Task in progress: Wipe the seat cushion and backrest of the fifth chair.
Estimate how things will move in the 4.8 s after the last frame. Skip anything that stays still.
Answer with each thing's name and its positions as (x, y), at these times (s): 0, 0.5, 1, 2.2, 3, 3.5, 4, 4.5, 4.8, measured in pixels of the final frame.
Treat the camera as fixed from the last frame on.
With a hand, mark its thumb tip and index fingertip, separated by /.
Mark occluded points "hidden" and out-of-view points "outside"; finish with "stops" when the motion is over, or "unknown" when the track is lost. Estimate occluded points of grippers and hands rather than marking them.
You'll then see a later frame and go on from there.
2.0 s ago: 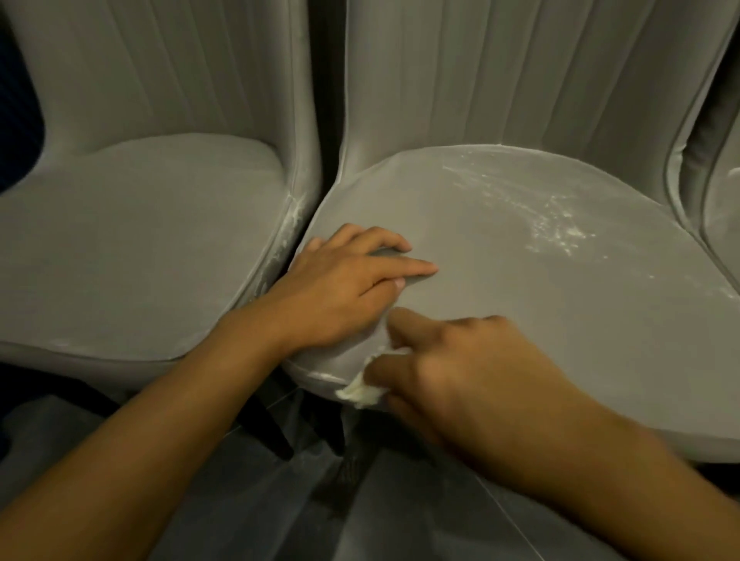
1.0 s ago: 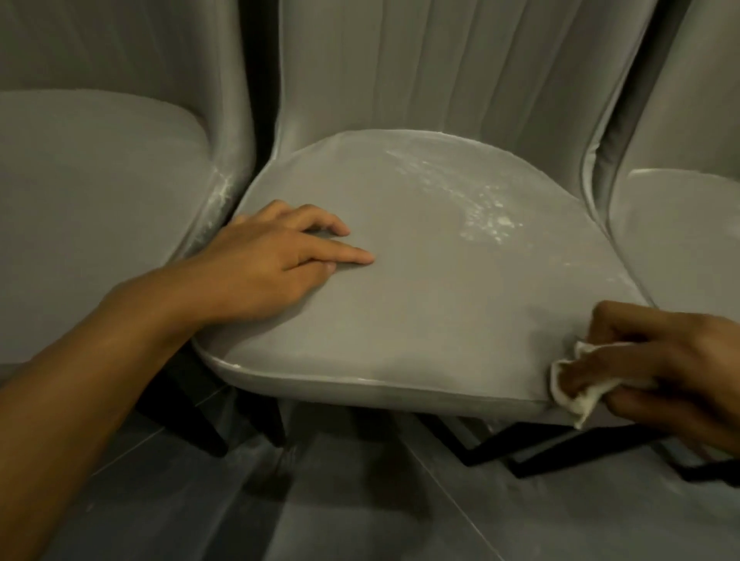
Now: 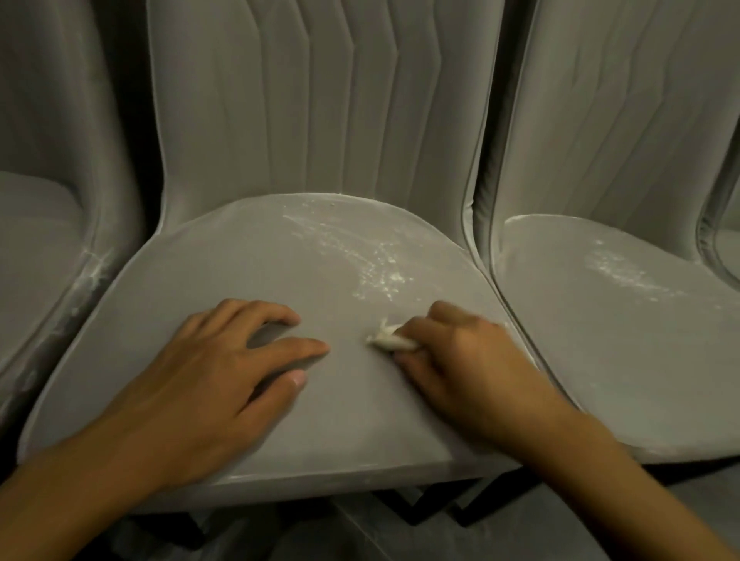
small pale yellow cloth: (392, 339) (452, 284) (385, 228) (358, 280) (384, 411) (416, 377) (415, 400) (269, 233) (377, 263)
left hand: (296, 373)/(320, 345) (297, 376)/(324, 345) (297, 375)/(324, 341) (258, 341)/(275, 339) (364, 402)/(404, 332) (403, 411)/(424, 373) (405, 433)/(424, 404) (268, 234)/(274, 233) (383, 270)/(391, 264)
right hand: (396, 351)/(397, 348) (452, 290)/(454, 293) (382, 234)/(393, 239) (356, 286)/(360, 278) (396, 273)/(388, 254) (389, 301)/(386, 285) (394, 298)/(382, 281) stops

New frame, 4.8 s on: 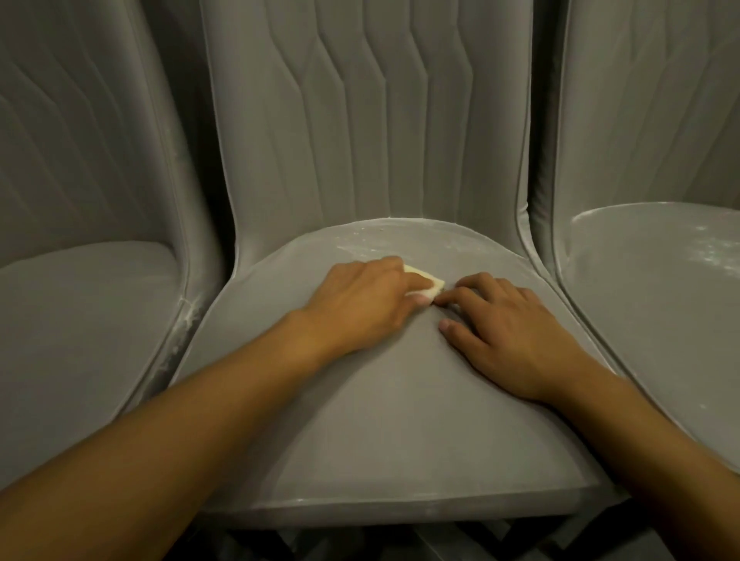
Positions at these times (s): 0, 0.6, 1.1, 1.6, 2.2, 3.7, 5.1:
small pale yellow cloth: (423, 283) (440, 253) (360, 217) (383, 215) (449, 229) (419, 228) (500, 263)
left hand: (431, 290)/(440, 282) (443, 262)/(447, 262) (353, 221)/(344, 226) (367, 220)/(359, 223) (446, 228)/(451, 230) (422, 224)/(416, 227) (512, 267)/(510, 268)
right hand: (445, 320)/(436, 303) (443, 314)/(433, 301) (436, 312)/(432, 299) (441, 310)/(436, 300) (444, 310)/(437, 301) (438, 315)/(437, 307) (413, 352)/(410, 346)

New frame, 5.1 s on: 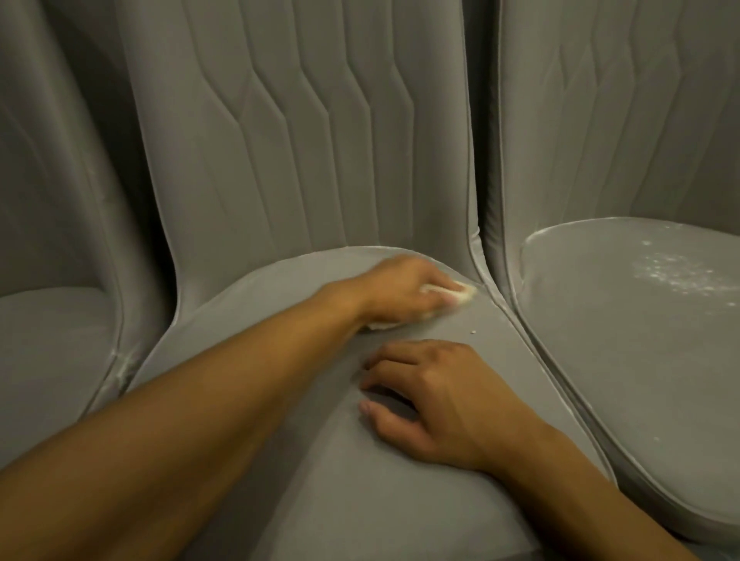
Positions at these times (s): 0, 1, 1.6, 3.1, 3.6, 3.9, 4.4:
small pale yellow cloth: (452, 294) (268, 269) (269, 277) (247, 293) (240, 291) (286, 264) (325, 253)
left hand: (465, 297)/(466, 297) (269, 262)/(256, 278) (276, 273)/(278, 276) (236, 294)/(231, 297) (230, 291)/(223, 301) (284, 256)/(272, 263) (323, 255)/(328, 249)
right hand: (359, 404)/(360, 393) (367, 402)/(365, 393) (278, 305)/(294, 277) stops

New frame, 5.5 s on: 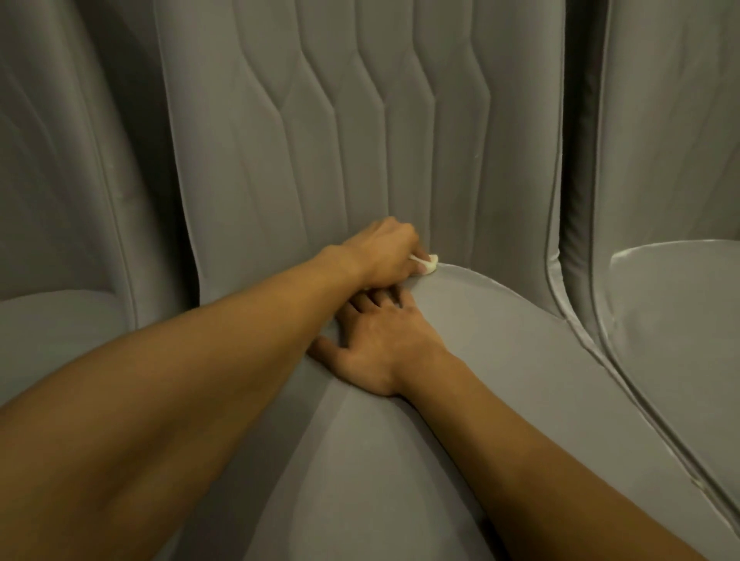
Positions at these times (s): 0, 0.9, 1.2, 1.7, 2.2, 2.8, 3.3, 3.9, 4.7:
small pale yellow cloth: (425, 264) (431, 248) (358, 269) (441, 276) (377, 266) (515, 335) (465, 285) (527, 335) (585, 309)
left hand: (433, 267)/(425, 260) (346, 296)/(357, 278) (347, 298)/(358, 290) (347, 303)/(355, 289) (348, 301)/(357, 288) (353, 307)/(355, 288) stops
right hand: (310, 332)/(327, 292) (427, 267)/(443, 219) (370, 287)/(352, 269) (460, 282)/(454, 278) (392, 283)/(374, 270) (536, 363)/(512, 340) (488, 296)/(466, 281) (552, 367)/(521, 336) (598, 338)/(569, 304)

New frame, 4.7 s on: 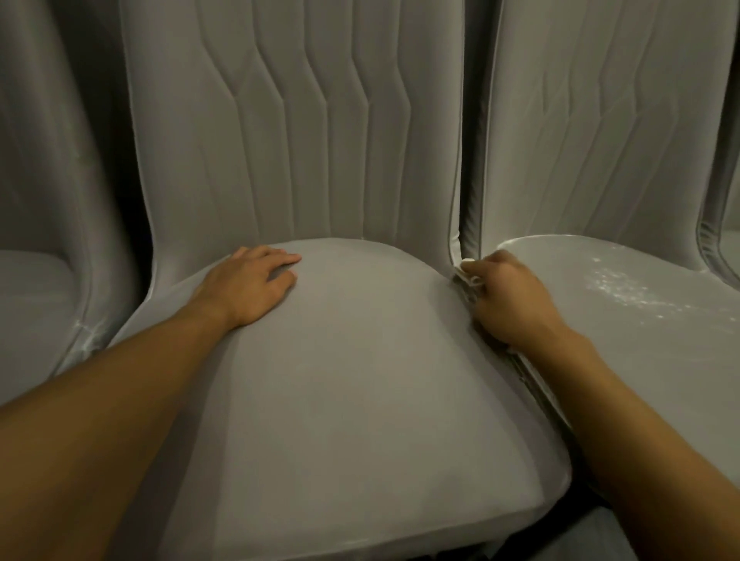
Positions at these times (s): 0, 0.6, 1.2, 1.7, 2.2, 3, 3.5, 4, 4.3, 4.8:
small pale yellow cloth: (469, 273) (455, 284) (258, 463) outside outside (180, 321) (163, 474) (621, 388) (633, 338) (535, 287)
left hand: (294, 273)/(297, 257) (292, 273)/(297, 256) (290, 271)/(296, 260) (177, 396)/(200, 345) (33, 460)/(71, 410) (5, 468)/(56, 407) (139, 407)/(179, 365) (514, 447)/(526, 394) (624, 415)/(605, 364) (536, 353)/(537, 332)
right hand: (476, 293)/(460, 271) (454, 297)/(441, 289) (297, 468)/(236, 443) outside outside (209, 334)/(180, 316) (197, 495)/(140, 469) (643, 422)/(616, 381) (655, 355)/(629, 327) (558, 296)/(532, 275)

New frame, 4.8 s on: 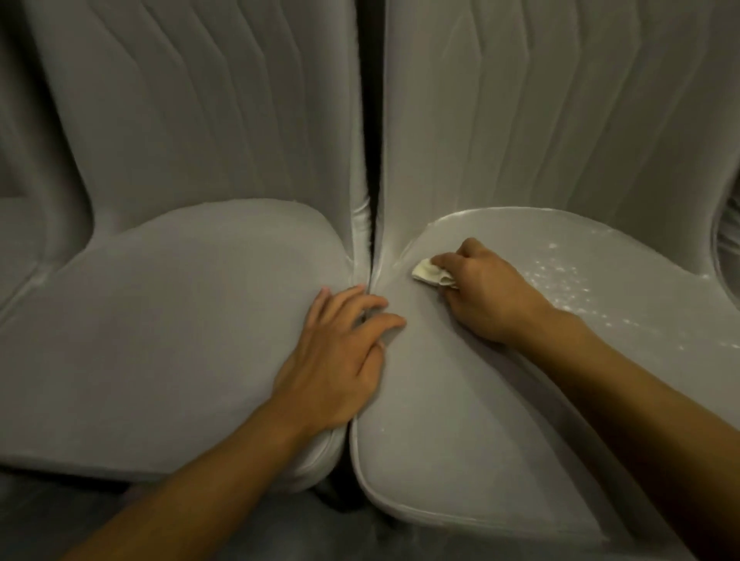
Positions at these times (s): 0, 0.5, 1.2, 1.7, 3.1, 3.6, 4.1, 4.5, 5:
small pale yellow cloth: (432, 273) (390, 329) (444, 409) (473, 430) (499, 358) (520, 303) (553, 418) (505, 226) (483, 237)
left hand: (373, 346)/(395, 324) (352, 338)/(358, 317) (377, 352)/(399, 344) (405, 354)/(414, 330) (456, 345)/(459, 323) (447, 348)/(458, 326) (445, 346)/(456, 327) (448, 346)/(461, 340) (458, 346)/(466, 339)
right hand: (451, 286)/(437, 259) (407, 350)/(372, 331) (463, 430)/(421, 418) (502, 446)/(454, 425) (536, 373)/(485, 349) (542, 314)/(511, 291) (569, 424)/(531, 408) (524, 237)/(518, 237) (504, 243)/(486, 239)

